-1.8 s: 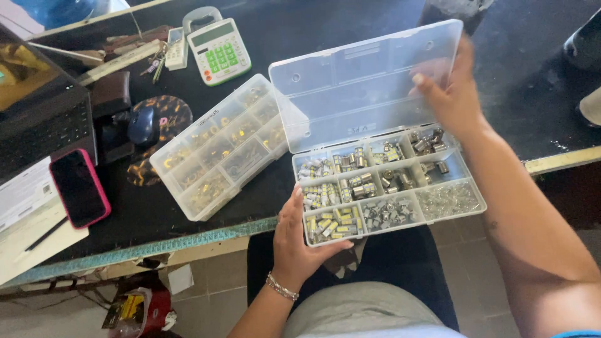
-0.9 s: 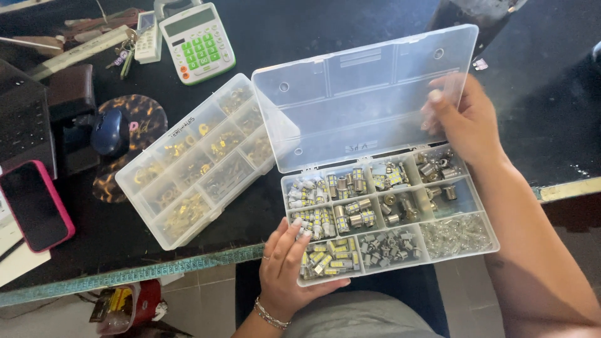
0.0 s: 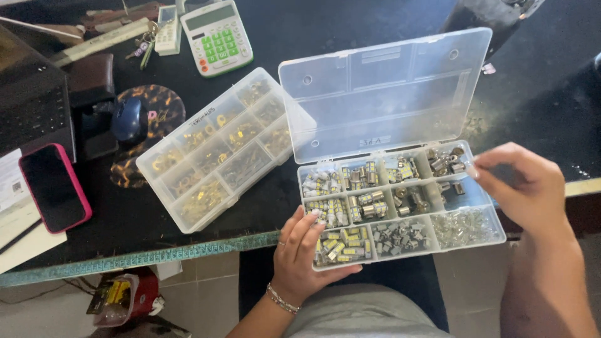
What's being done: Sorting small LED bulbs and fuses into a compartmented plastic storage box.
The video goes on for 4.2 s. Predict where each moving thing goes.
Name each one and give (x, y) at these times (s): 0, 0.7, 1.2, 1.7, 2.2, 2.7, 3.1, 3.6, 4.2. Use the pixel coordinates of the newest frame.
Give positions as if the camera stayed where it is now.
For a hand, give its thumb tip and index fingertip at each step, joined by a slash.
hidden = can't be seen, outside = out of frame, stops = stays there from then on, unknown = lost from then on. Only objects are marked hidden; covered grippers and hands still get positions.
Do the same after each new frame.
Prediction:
small metal-base bulb: hidden hidden hidden hidden (441, 166) (423, 191) (423, 197) hidden hidden
right hand: (473, 171)/(478, 166) (471, 175)/(467, 158) (463, 177)/(463, 166) (421, 213)/(415, 189) (446, 171)/(443, 160) (431, 204)/(433, 189) (431, 211)/(428, 194) (440, 164)/(434, 149) (436, 193)/(437, 176)

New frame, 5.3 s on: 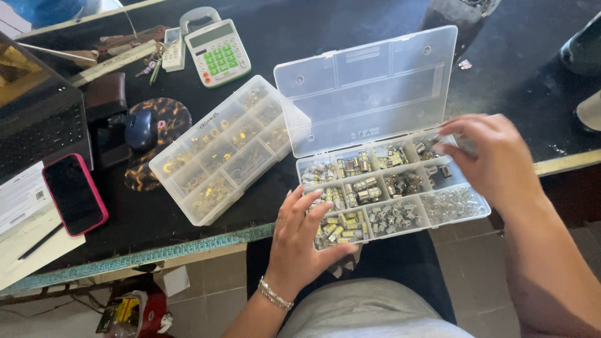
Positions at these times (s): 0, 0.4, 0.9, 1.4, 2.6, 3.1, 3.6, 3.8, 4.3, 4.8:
left hand: (353, 249)/(332, 209) (401, 211)/(401, 186) (407, 206)/(406, 179) (392, 207)/(403, 170) (327, 189)/(337, 187) (297, 182)/(297, 161) (302, 181)/(303, 163) (312, 180)/(310, 171) (360, 195)/(347, 194) (363, 181)/(346, 174)
right hand: (437, 149)/(442, 134) (460, 149)/(458, 138) (446, 146)/(440, 140) (425, 150)/(424, 144) (465, 166)/(450, 151) (457, 166)/(443, 140) (453, 221)/(448, 171) (452, 222)/(448, 173) stops

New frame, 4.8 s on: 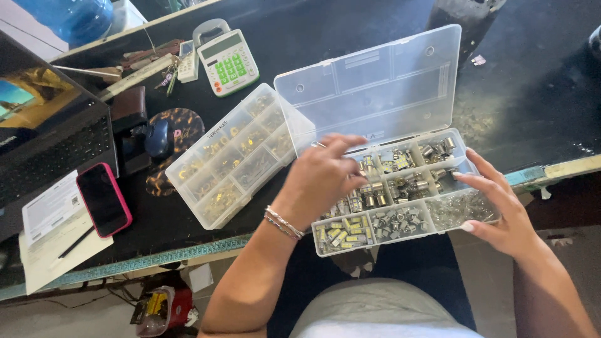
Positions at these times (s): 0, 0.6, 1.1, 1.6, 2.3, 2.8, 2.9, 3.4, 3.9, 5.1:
left hand: (369, 184)/(352, 176) (347, 168)/(349, 176) (341, 160)/(349, 169) (341, 161)/(352, 169) (362, 160)/(358, 164) (358, 156)/(360, 167) (357, 155)/(356, 167) (359, 170)/(354, 173) (352, 153)/(356, 160) (343, 155)/(360, 156)

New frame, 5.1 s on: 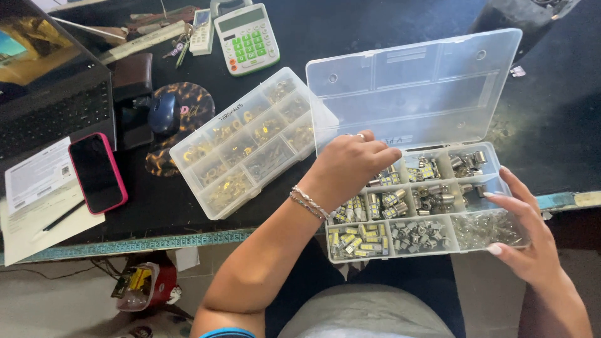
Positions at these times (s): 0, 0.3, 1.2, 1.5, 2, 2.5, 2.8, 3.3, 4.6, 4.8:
round LED bulb with metal base: hidden hidden (376, 145) (378, 144) (370, 126) hidden hidden hidden hidden hidden
left hand: (368, 158)/(387, 162) (385, 164)/(381, 166) (377, 133)/(373, 130) (377, 133)/(372, 128) (374, 128)/(365, 121) (397, 144)/(366, 154) (396, 155)/(368, 161) (389, 146)/(372, 157) (388, 135)/(372, 138) (387, 135)/(370, 140)
right hand: (492, 249)/(490, 200) (492, 249)/(491, 199) (390, 179)/(383, 181) (397, 180)/(398, 178) (399, 168)/(403, 160) (392, 180)/(404, 173) (409, 179)/(406, 175) (407, 174)/(404, 169) (412, 201)/(405, 194) (406, 212)/(417, 202)

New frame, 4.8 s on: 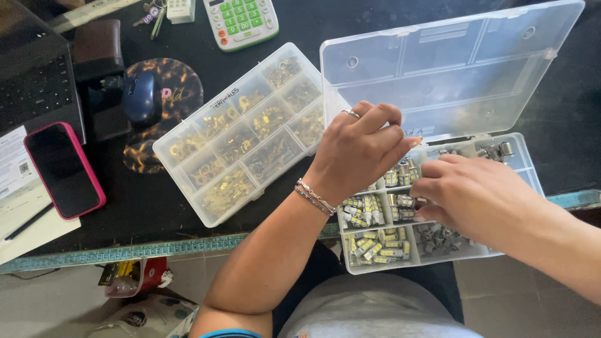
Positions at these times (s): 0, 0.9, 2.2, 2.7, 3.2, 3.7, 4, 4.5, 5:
round LED bulb with metal base: hidden hidden (410, 134) (410, 135) (410, 136) (409, 137) (413, 147) hidden hidden
cylindrical LED bulb with metal base: hidden (410, 197) (406, 199) (408, 202) (410, 205) stops
left hand: (416, 140)/(392, 143) (424, 153)/(403, 153) (419, 147)/(411, 131) (420, 148)/(411, 132) (420, 149)/(410, 133) (420, 149)/(409, 133) (420, 157)/(412, 141) (415, 169)/(429, 148) (403, 180)/(433, 156)
right hand: (421, 217)/(434, 206) (420, 207)/(428, 202) (410, 210)/(429, 201) (413, 215)/(404, 216) (419, 217)/(405, 208) (436, 211)/(419, 212) (439, 205)/(430, 197) (526, 241)/(511, 228) (547, 239)/(546, 221)

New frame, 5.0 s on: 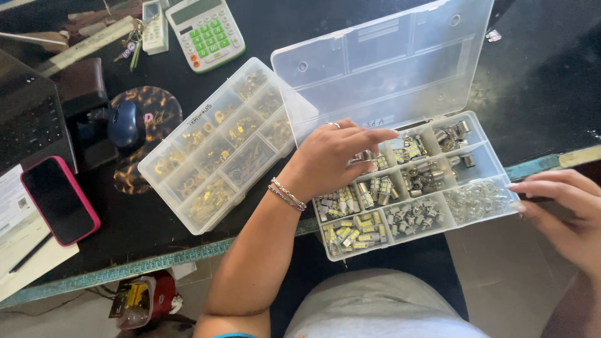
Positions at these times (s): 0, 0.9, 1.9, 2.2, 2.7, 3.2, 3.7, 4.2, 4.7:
small yellow and white LED bulb: hidden hidden hidden hidden hidden (351, 235) (287, 243) (291, 237) (299, 238)
left hand: (374, 164)/(394, 136) (346, 244)/(342, 210) (351, 225)/(351, 232) (355, 242)/(348, 234) (346, 233)/(351, 244) (338, 238)/(341, 230) (273, 212)/(295, 205) (282, 210)/(292, 192) (336, 231)/(333, 231)
right hand: (518, 201)/(514, 185) (499, 223)/(510, 197) (496, 223)/(503, 195) (493, 223)/(502, 197) (478, 230)/(506, 205) (475, 236)/(487, 228) (352, 243)/(348, 239) (338, 234)/(338, 223) (370, 223)/(368, 212)

